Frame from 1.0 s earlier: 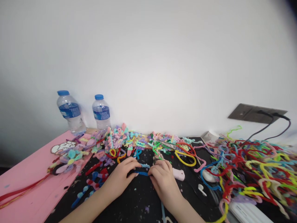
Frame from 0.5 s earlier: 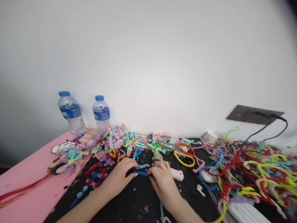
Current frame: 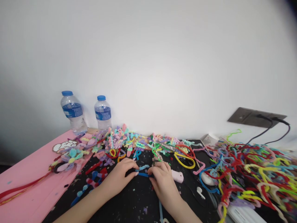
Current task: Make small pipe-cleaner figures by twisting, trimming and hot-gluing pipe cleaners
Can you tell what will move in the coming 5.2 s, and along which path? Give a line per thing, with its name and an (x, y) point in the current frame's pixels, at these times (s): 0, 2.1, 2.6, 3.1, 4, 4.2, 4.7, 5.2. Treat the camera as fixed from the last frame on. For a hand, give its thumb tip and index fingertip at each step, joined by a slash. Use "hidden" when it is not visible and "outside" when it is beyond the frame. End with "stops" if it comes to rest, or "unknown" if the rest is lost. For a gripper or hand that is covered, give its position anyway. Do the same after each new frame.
short blue pipe cleaner piece: (143, 175) (134, 179) stops
long blue pipe cleaner: (201, 173) (201, 173) (201, 173) (201, 173) (204, 177) (214, 167) (201, 164) (210, 156)
left hand: (136, 171)/(140, 172) (132, 158)/(133, 164) (134, 166)/(135, 167) (122, 165)/(130, 155) (132, 165)/(134, 161) (131, 166)/(134, 160) (134, 167)/(136, 163) (132, 167)/(135, 164)

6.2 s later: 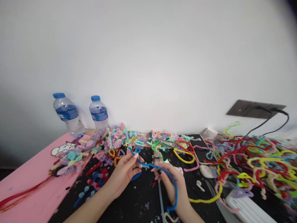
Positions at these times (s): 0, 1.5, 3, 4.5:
long blue pipe cleaner: (165, 170) (160, 191) (180, 182) (153, 168)
left hand: (139, 156)/(140, 159) (141, 161)/(143, 168) (145, 169)/(146, 162) (139, 159)/(135, 166)
right hand: (160, 171)/(157, 170) (153, 177)/(155, 191) (164, 168)/(166, 185) (164, 167)/(166, 184)

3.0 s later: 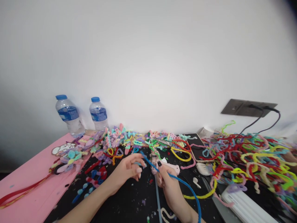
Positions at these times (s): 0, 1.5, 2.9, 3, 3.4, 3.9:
long blue pipe cleaner: (176, 178) (150, 164) (122, 167) (120, 163) (118, 160) (127, 159)
left hand: (141, 164)/(143, 158) (136, 155)/(132, 162) (146, 166)/(144, 176) (145, 165)/(143, 175) (144, 164)/(141, 174) (140, 163)/(136, 172)
right hand: (160, 164)/(162, 180) (160, 163)/(162, 179) (153, 168)/(155, 186) (154, 167)/(156, 185) (156, 167)/(159, 183) (157, 167)/(158, 174)

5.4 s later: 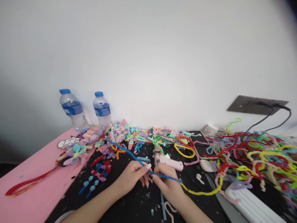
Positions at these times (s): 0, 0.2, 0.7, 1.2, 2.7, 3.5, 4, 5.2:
long blue pipe cleaner: (142, 164) (150, 165) (148, 172) (149, 174) (156, 167) (158, 161) (157, 160) (158, 162)
left hand: (151, 162)/(151, 177) (141, 151)/(143, 156) (138, 148)/(139, 153) (146, 158)/(146, 167) (153, 176)/(150, 187) (146, 166)/(149, 164) (143, 157)/(144, 155) (146, 159)/(145, 159)
right hand: (152, 174)/(156, 179) (157, 168)/(161, 180) (153, 170)/(154, 174) (154, 169)/(155, 168) (160, 159)/(160, 163) (164, 156)/(165, 161) (161, 158)/(162, 161) (161, 159)/(163, 170)

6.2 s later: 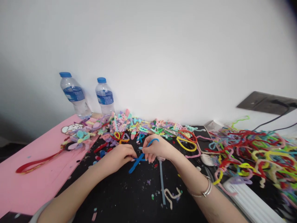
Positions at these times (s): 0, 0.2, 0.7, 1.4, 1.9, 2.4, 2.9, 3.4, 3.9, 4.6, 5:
short blue pipe cleaner piece: (141, 160) (142, 159) (142, 159) (143, 160) (154, 163) stops
long blue pipe cleaner: (142, 155) (142, 154) (145, 154) (141, 154) (140, 152) (148, 152) (149, 159) (141, 151) (137, 152) (137, 148) (137, 147)
pink hot glue gun: (162, 158) (162, 158) (162, 158) (162, 158) (162, 158) (162, 158) (162, 158) (162, 158) (162, 158) (170, 150) (189, 137)
left hand: (134, 157)/(138, 161) (136, 158)/(140, 158) (135, 155)/(139, 159) (137, 157)/(139, 157) (139, 151)/(140, 149) (140, 152)/(144, 147) (147, 163)/(145, 173) (143, 153)/(145, 160) (143, 150)/(139, 157) (136, 142)/(137, 145) (136, 142)/(136, 141)
right hand: (143, 151)/(144, 150) (144, 149)/(145, 147) (150, 148)/(147, 149) (144, 147)/(141, 148) (145, 142)/(143, 144) (156, 148)/(155, 150) (150, 158)/(150, 161) (171, 146)/(167, 145) (183, 140)/(180, 136) (174, 155)/(170, 147) (183, 143)/(185, 149)

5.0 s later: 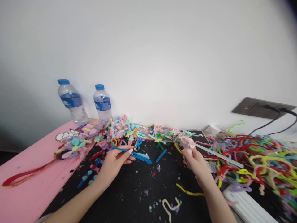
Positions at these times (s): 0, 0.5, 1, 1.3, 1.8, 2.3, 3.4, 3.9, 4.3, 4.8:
long blue pipe cleaner: (134, 154) (137, 158) (143, 154) (149, 154) (155, 166) (151, 167) (144, 150) stops
pink hot glue gun: (187, 144) (185, 152) (201, 152) (185, 153) (188, 148) (186, 151) (194, 147) (166, 156) stops
left hand: (133, 149)/(133, 148) (138, 153)/(140, 153) (144, 150)/(144, 150) (146, 151)/(146, 150) (152, 167)/(154, 165) (154, 172)/(156, 172) (147, 154)/(145, 161) (146, 156)/(145, 164) stops
right hand: (181, 149)/(183, 155) (174, 158)/(171, 157) (180, 152)/(177, 157) (166, 160)/(167, 161) (170, 157)/(168, 157) (168, 161)/(168, 167) (177, 156)/(172, 164) (161, 168)/(161, 174) (161, 167)/(162, 173) (163, 165)/(163, 172)

